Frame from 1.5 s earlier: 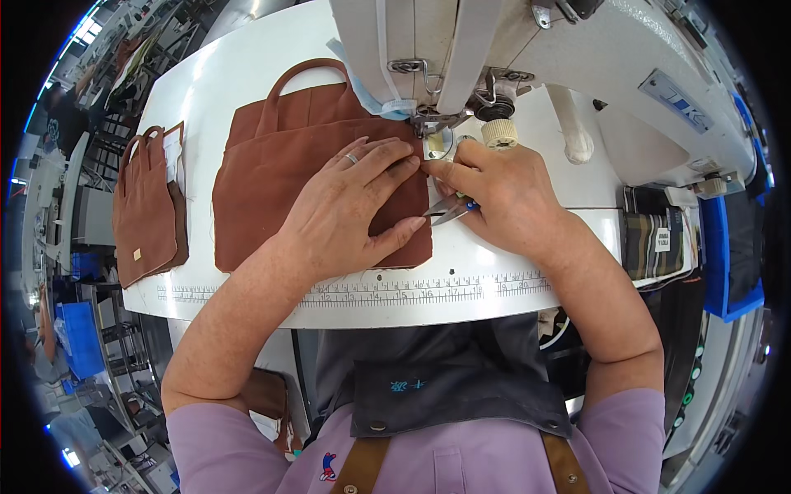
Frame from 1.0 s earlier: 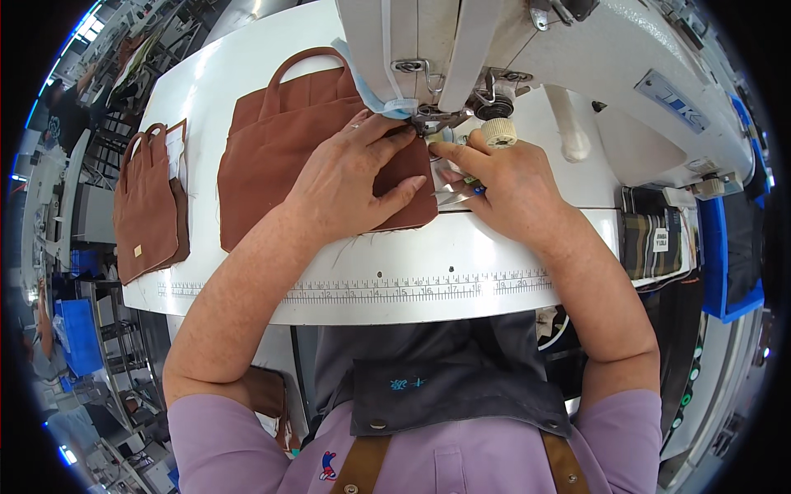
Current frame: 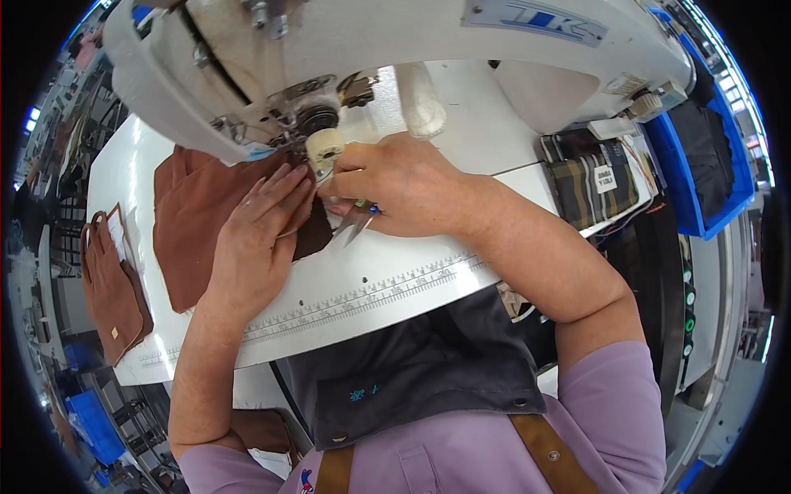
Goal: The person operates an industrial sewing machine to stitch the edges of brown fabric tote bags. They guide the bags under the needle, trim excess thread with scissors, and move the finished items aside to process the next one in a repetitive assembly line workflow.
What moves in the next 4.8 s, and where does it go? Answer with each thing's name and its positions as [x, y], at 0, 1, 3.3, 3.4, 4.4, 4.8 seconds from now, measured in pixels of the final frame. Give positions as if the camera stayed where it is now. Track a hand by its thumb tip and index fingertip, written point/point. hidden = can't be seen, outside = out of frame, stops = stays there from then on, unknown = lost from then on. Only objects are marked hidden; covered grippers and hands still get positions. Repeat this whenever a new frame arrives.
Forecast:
brown fabric tote bag: [229, 212] [229, 203] [237, 198] [231, 200] [212, 159] [208, 175]
thread snips: [360, 216] [390, 231] [393, 248] [387, 246] [371, 196] [370, 196]
left hand: [287, 218]/[307, 185] [312, 253]/[323, 237] [292, 256]/[331, 237] [291, 257]/[331, 238] [265, 181]/[308, 159] [269, 195]/[305, 160]
right hand: [343, 210]/[333, 196] [371, 236]/[364, 225] [369, 245]/[355, 236] [371, 244]/[357, 234] [351, 192]/[330, 166] [350, 193]/[330, 168]

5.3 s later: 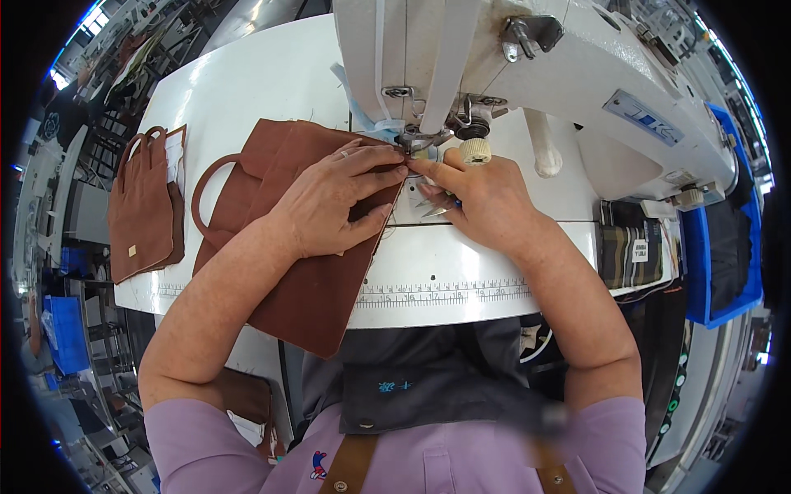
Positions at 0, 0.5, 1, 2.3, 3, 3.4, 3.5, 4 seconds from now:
brown fabric tote bag: [303, 222] [321, 235] [322, 243] [335, 244] stops
thread snips: [442, 204] [427, 200] [636, 253] [597, 315] [456, 341] stops
left hand: [380, 206]/[400, 173] [384, 193]/[398, 157] [382, 196]/[390, 152] [391, 354]/[391, 290] [393, 353]/[399, 309] [385, 343]/[399, 327] [383, 345]/[395, 333] [384, 345]/[394, 335]
right hand: [427, 195]/[416, 168] [429, 190]/[438, 181] [623, 244]/[632, 234] [578, 282]/[591, 268] [414, 346]/[406, 325] [408, 347]/[408, 339] [405, 343]/[413, 346] [408, 343]/[421, 357]

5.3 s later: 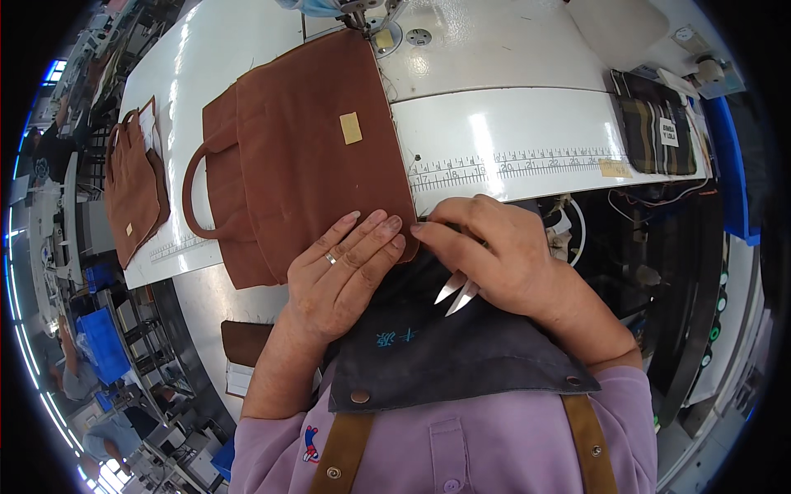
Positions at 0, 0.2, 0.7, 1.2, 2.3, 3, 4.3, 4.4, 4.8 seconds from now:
brown fabric tote bag: [307, 161] [306, 158] [303, 158] [302, 158] [302, 158] [289, 98] [279, 45] [278, 41] [275, 29]
thread snips: [465, 287] [452, 285] [441, 291] [442, 291] [461, 285] [430, 174] [434, 93] [431, 89] [430, 86]
left hand: [388, 255]/[397, 233] [391, 255]/[396, 236] [325, 243]/[341, 213] [345, 254]/[362, 221] [389, 190]/[395, 122] [365, 97]/[366, 51] [355, 101]/[376, 78] [354, 88]/[373, 66] [353, 66]/[365, 47]
right hand: [441, 257]/[426, 227] [433, 250]/[420, 232] [418, 253]/[416, 245] [417, 250]/[410, 240] [436, 244]/[428, 235] [410, 153]/[414, 141] [407, 92]/[397, 78] [407, 86]/[395, 69] [405, 79]/[395, 60]

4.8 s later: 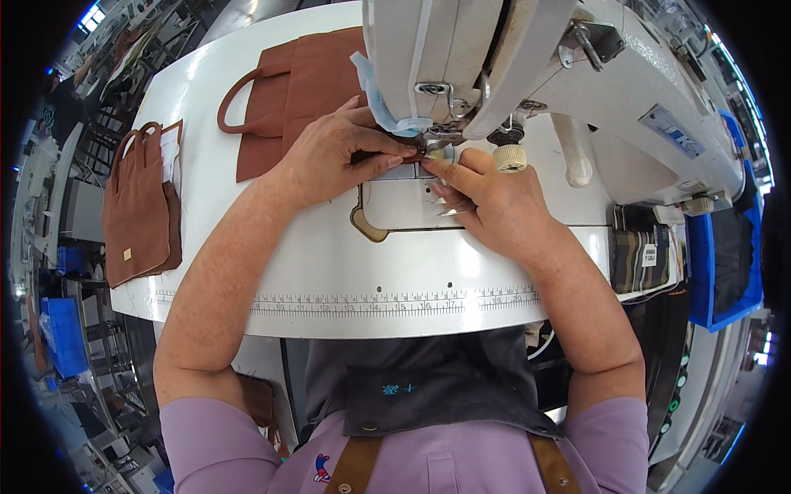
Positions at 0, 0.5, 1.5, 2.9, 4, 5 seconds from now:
brown fabric tote bag: [328, 101] [296, 154] [326, 246] [328, 231] [329, 230] [324, 193]
thread snips: [460, 204] [458, 201] [454, 196] [462, 195] [434, 221] [432, 176]
left hand: [394, 166]/[409, 149] [386, 188]/[407, 161] [402, 214]/[410, 173] [430, 242]/[409, 213] [400, 230]/[399, 221] [396, 190]/[412, 171]
right hand: [439, 193]/[434, 170] [444, 194]/[433, 165] [444, 195]/[430, 161] [455, 203]/[465, 181] [445, 224]/[454, 221] [445, 185]/[454, 177]

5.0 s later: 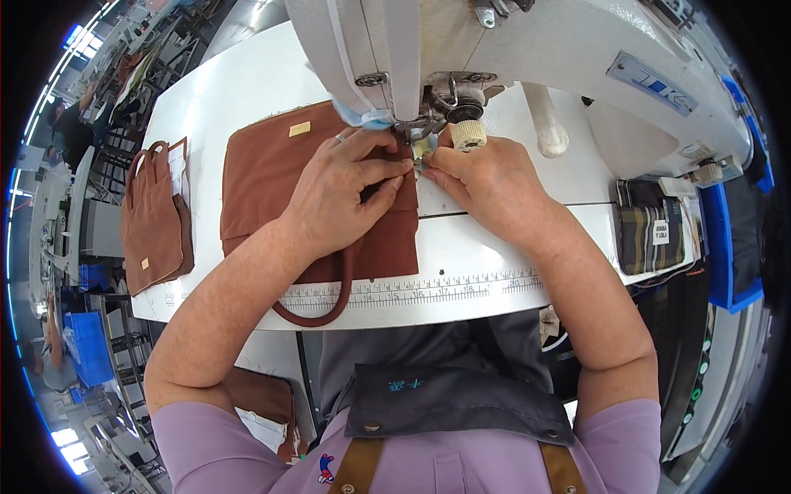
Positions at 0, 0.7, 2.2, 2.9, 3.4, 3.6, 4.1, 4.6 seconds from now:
brown fabric tote bag: [319, 193] [317, 187] [316, 190] [316, 189] [319, 189] [318, 190] [320, 189] [318, 170]
thread snips: [423, 167] [458, 167] [428, 180] [427, 184] [432, 192] [456, 191] [459, 242] [454, 223]
left hand: [388, 184]/[403, 164] [391, 208]/[403, 187] [395, 208]/[397, 203] [391, 210]/[404, 193] [390, 223]/[406, 196] [398, 238]/[408, 198] [396, 242]/[405, 197] [390, 210]/[400, 172]
right hand: [436, 174]/[445, 166] [444, 182]/[459, 160] [429, 186]/[440, 173] [434, 191]/[440, 178] [440, 199]/[444, 184] [449, 199]/[450, 178] [436, 229]/[431, 215] [435, 215]/[424, 190]

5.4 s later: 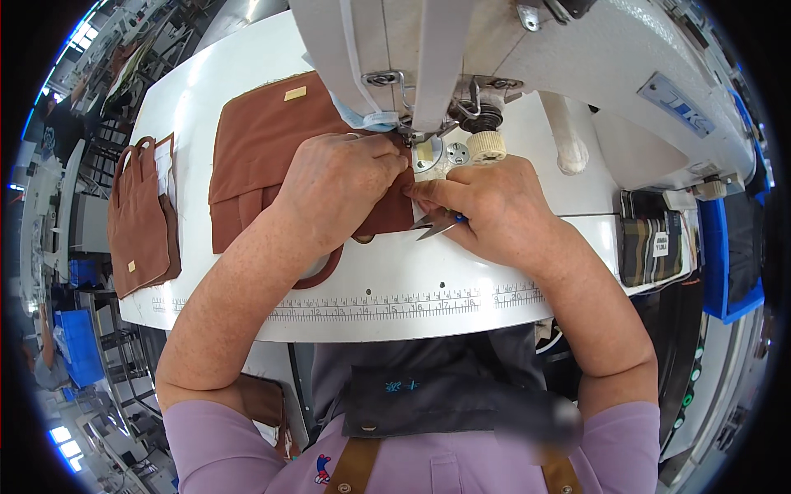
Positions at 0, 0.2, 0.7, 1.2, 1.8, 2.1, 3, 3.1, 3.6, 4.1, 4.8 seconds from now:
brown fabric tote bag: [309, 158] [309, 158] [310, 149] [309, 133] [288, 233] [294, 253] [194, 363] [193, 387] [229, 403] [245, 402] [226, 417]
thread snips: [444, 221] [443, 221] [441, 210] [460, 195] [474, 166] [484, 164] [517, 139] [515, 135] [517, 130] [516, 132] [517, 164]
left hand: [377, 175]/[393, 165] [382, 194]/[397, 166] [388, 185]/[397, 147] [382, 155]/[386, 135] [309, 325]/[323, 289] [170, 337]/[165, 319] [142, 406]/[151, 389] [152, 428]/[158, 413] [196, 431]/[203, 424] [213, 438]/[219, 432] [144, 315]/[132, 306]
right hand: [433, 210]/[426, 198] [436, 210]/[432, 198] [440, 198]/[427, 180] [445, 186]/[442, 168] [450, 166]/[448, 152] [459, 166]/[450, 147] [491, 139]/[481, 124] [493, 135]/[482, 121] [496, 131]/[483, 117] [497, 135]/[481, 119] [498, 161]/[482, 143]

